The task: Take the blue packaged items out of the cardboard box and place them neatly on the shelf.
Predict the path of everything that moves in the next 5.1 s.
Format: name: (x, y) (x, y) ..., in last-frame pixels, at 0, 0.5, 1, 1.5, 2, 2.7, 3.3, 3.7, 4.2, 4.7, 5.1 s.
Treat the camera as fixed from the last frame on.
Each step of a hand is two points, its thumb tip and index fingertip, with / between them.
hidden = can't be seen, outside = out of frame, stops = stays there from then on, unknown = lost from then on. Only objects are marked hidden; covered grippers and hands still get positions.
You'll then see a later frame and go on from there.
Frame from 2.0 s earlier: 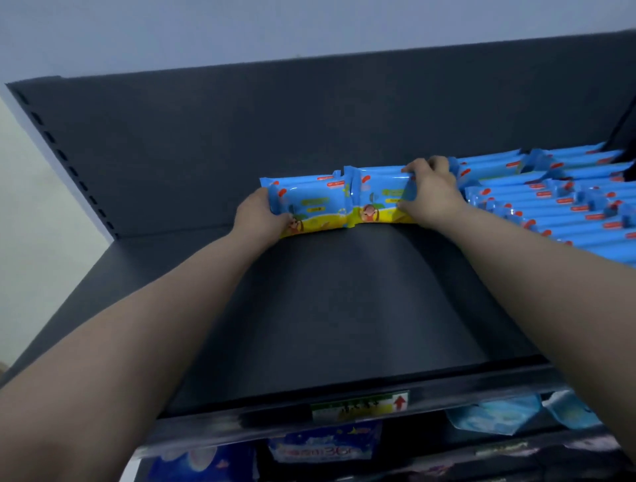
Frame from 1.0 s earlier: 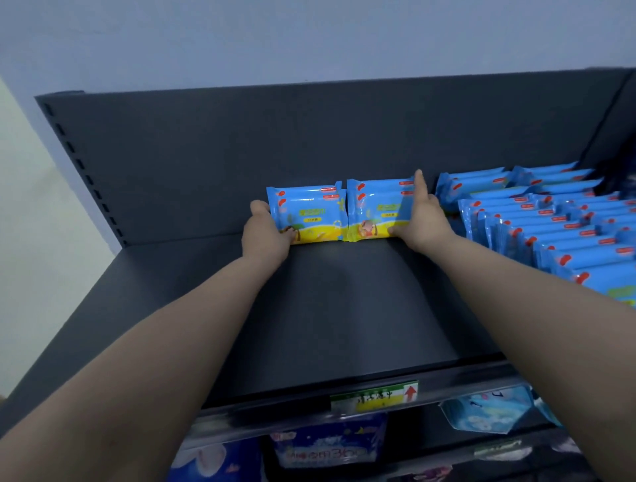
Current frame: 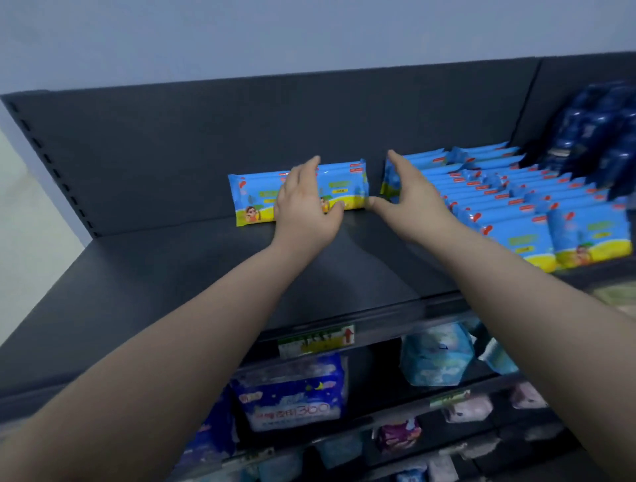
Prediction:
blue and yellow wipes pack: hidden hidden outside outside outside outside outside outside (628, 315) (331, 263) (255, 214)
blue and yellow wipes pack: hidden hidden hidden hidden hidden outside outside outside outside (523, 269) (381, 183)
left hand: (341, 201)/(314, 163) outside outside outside outside outside outside outside outside (309, 270)/(313, 256) (237, 221)/(239, 209)
right hand: (371, 195)/(393, 147) outside outside outside outside outside outside outside outside (485, 233)/(500, 231) (371, 168)/(369, 161)

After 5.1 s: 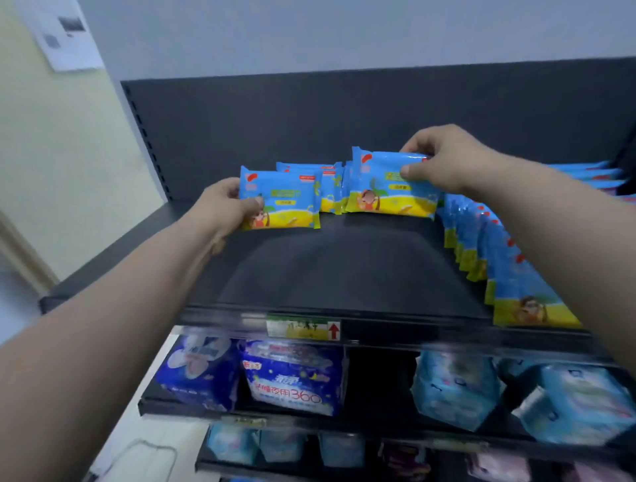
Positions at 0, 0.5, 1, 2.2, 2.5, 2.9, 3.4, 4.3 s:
blue and yellow wipes pack: (280, 199) (305, 195) (306, 192) hidden hidden hidden hidden hidden
blue and yellow wipes pack: (394, 184) (386, 199) (385, 200) (385, 180) stops
left hand: (261, 202)/(263, 191) (289, 201)/(288, 187) (298, 204)/(275, 163) outside unknown
right hand: (399, 169)/(398, 162) (383, 187)/(383, 176) (371, 202)/(385, 159) unknown

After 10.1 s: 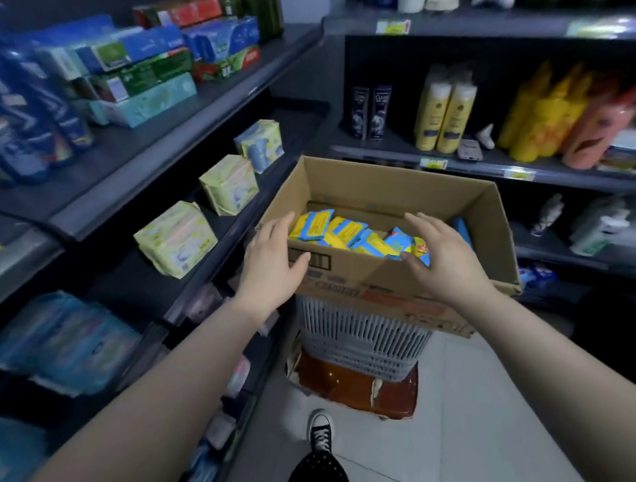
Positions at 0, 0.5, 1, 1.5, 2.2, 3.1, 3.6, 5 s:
blue and yellow wipes pack: (314, 226) (314, 226) (309, 205) (295, 168) (304, 157) (194, 232) outside outside
blue and yellow wipes pack: hidden (320, 252) (320, 252) (320, 248) (340, 159) (254, 270) outside outside
left hand: (307, 249)/(291, 209) (289, 202)/(286, 183) (301, 205)/(293, 174) (281, 169)/(277, 176) (292, 158)/(296, 156) (202, 267)/(191, 249) outside unknown
right hand: (403, 252)/(408, 214) (338, 226)/(324, 197) (322, 199)/(317, 200) (322, 250)/(326, 220) (356, 163)/(348, 154) (267, 265)/(252, 216) outside outside

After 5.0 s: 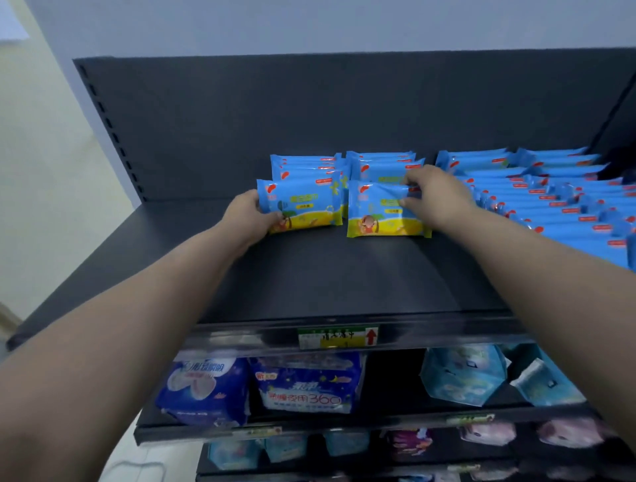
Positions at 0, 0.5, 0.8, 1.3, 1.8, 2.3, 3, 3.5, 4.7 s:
blue and yellow wipes pack: (300, 204) (312, 199) (315, 197) (310, 197) stops
blue and yellow wipes pack: (389, 210) (385, 206) (387, 213) (405, 226) stops
left hand: (282, 213)/(276, 198) (299, 204)/(265, 178) (309, 210)/(275, 159) (425, 241)/(409, 188) outside outside outside outside outside
right hand: (405, 198)/(405, 187) (400, 193)/(402, 176) (405, 204)/(408, 184) (460, 239)/(467, 192) outside unknown

